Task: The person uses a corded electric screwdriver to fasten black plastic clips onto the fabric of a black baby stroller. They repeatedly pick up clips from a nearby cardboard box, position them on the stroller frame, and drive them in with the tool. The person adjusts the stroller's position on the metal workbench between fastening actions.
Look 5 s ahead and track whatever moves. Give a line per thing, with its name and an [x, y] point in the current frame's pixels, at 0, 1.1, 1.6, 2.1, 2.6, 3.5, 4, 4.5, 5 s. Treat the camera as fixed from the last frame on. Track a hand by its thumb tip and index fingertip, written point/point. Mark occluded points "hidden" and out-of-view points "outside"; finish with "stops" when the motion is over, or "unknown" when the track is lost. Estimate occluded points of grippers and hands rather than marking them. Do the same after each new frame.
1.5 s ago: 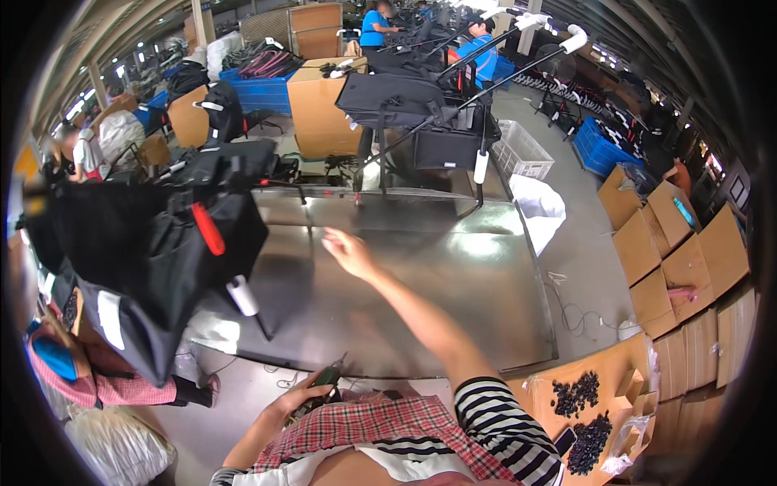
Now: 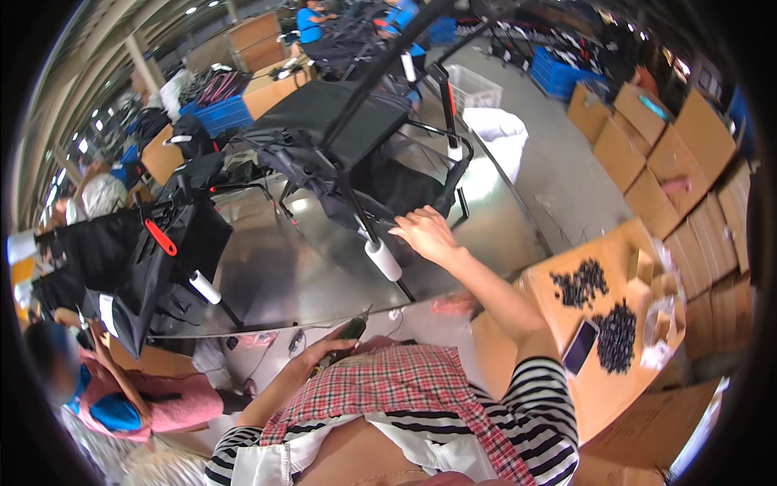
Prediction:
green electric screwdriver: [344, 339] [400, 329] [421, 333] [435, 320] [388, 296] [274, 249] [287, 206] [299, 197] [290, 223]
black baby stroller: [358, 152] [418, 169] [418, 169] [418, 169] [418, 169] [423, 146] [393, 136] [412, 142] [373, 106]
black plastic clip: hidden hidden hidden [533, 237] [435, 212] [303, 189] [293, 135] [295, 129] [267, 145]
left hand: [353, 342]/[355, 325] [408, 338]/[403, 320] [430, 342]/[426, 324] [445, 339]/[438, 304] [405, 334]/[395, 254] [245, 285]/[293, 226] [276, 224]/[298, 180] [298, 211]/[301, 172] [291, 237]/[285, 193]
right hand: [394, 233]/[401, 222] [527, 270]/[529, 258] [560, 289]/[560, 288] [538, 239]/[536, 239] [440, 201]/[434, 204] [348, 108]/[348, 100] [376, 199]/[370, 189] [347, 110]/[342, 106] [353, 26]/[330, 9]

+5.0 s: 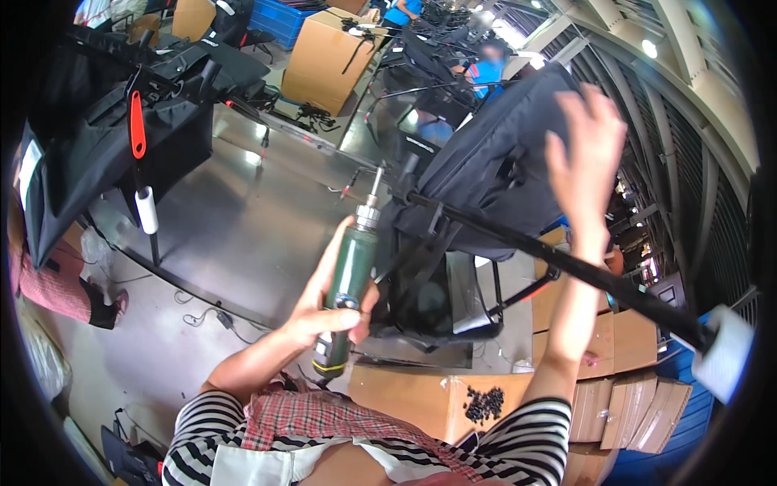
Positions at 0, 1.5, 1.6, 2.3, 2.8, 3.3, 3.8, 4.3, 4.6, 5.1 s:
green electric screwdriver: [348, 282] [347, 358] [348, 362] [399, 375] [453, 390] [467, 398] [472, 405] [468, 412] [471, 412] [477, 407]
black baby stroller: [480, 200] [480, 324] [482, 324] [488, 326] [498, 340] [503, 338] [513, 344] [505, 345] [505, 343] [503, 338]
black plastic clip: [384, 165] [400, 212] [413, 210] [512, 248] [588, 283] [593, 282] [597, 278] [600, 285] [604, 286] [604, 278]
left hand: [361, 321]/[346, 223] [353, 404]/[348, 293] [355, 407]/[350, 290] [402, 449]/[410, 287] [445, 461]/[475, 314] [466, 456]/[492, 320] [475, 452]/[503, 318] [474, 463]/[503, 328] [477, 463]/[509, 329] [481, 453]/[511, 324]
right hand: [551, 141]/[559, 110] [613, 238]/[607, 216] [590, 260]/[597, 235] [571, 250]/[601, 225] [589, 273]/[606, 234] [594, 271]/[610, 229] [587, 272]/[608, 239] [592, 269]/[611, 241] stops

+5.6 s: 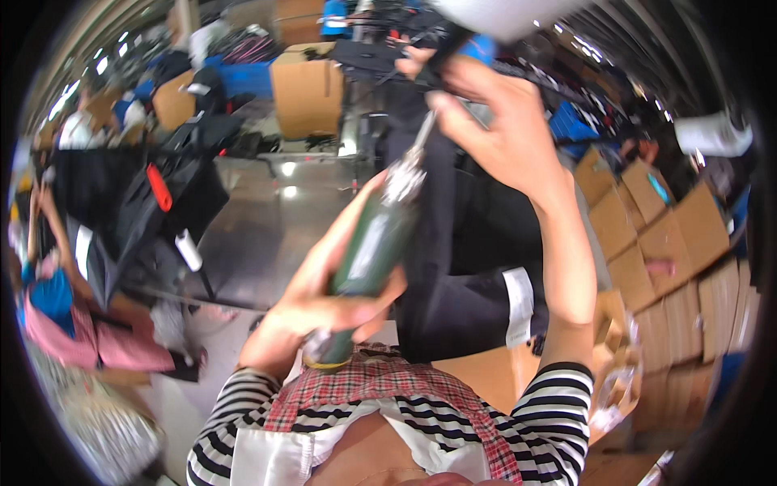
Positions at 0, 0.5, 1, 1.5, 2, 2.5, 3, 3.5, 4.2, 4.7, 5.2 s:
green electric screwdriver: [370, 253] [435, 324] [433, 326] [427, 324] [374, 329] [250, 260] [284, 247] [305, 241] [318, 170] [332, 156] [369, 249]
black baby stroller: [467, 231] [443, 208] [443, 208] [443, 208] [443, 208] [443, 208] [461, 224] [441, 204] [440, 205] [431, 207] [440, 208]
black plastic clip: hidden hidden hidden [506, 235] [463, 231] [260, 97] [295, 106] [284, 95] [284, 29] [302, 19] [388, 126]
left hand: [378, 325]/[383, 188] [428, 368]/[444, 269] [429, 373]/[444, 276] [432, 390]/[445, 272] [360, 394]/[402, 268] [242, 312]/[268, 180] [280, 283]/[289, 181] [322, 266]/[292, 181] [351, 176]/[278, 101] [377, 169]/[293, 93] [410, 297]/[358, 190]
right hand: [435, 103]/[427, 68] [540, 323]/[542, 323] [536, 311]/[541, 313] [505, 244]/[514, 229] [469, 245]/[476, 223] [354, 238]/[345, 219] [416, 141]/[419, 126] [363, 134]/[351, 104] [391, 128]/[403, 127] [371, 123]/[374, 73] [406, 118]/[392, 95]

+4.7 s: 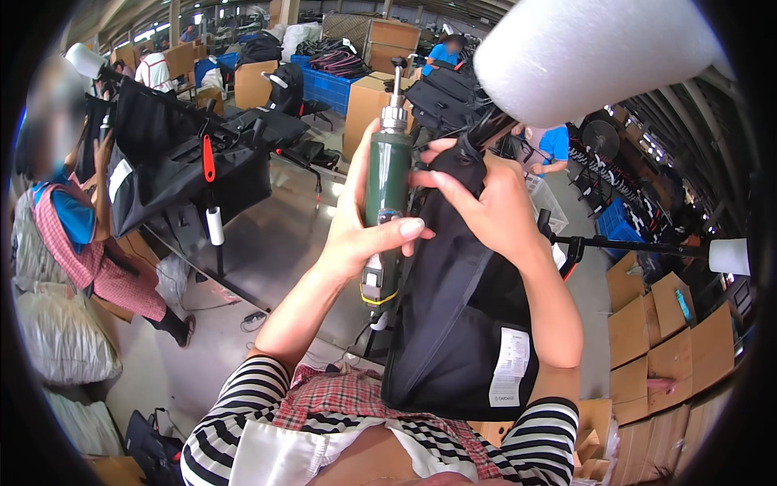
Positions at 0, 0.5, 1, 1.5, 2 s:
green electric screwdriver: [386, 200] [386, 297] [402, 300] [351, 318] [340, 370]
black baby stroller: [461, 279] [470, 283] [479, 288] [473, 289] [460, 312]
black plastic clip: [399, 62] [446, 191] [453, 186] hidden hidden
left hand: [421, 229]/[372, 128] [405, 354]/[399, 239] [416, 342]/[415, 238] [346, 353]/[381, 274] [381, 388]/[398, 377]
right hand: [432, 183]/[449, 137] [466, 189]/[460, 163] [460, 191]/[465, 169] [492, 236]/[508, 193] [628, 326]/[595, 320]

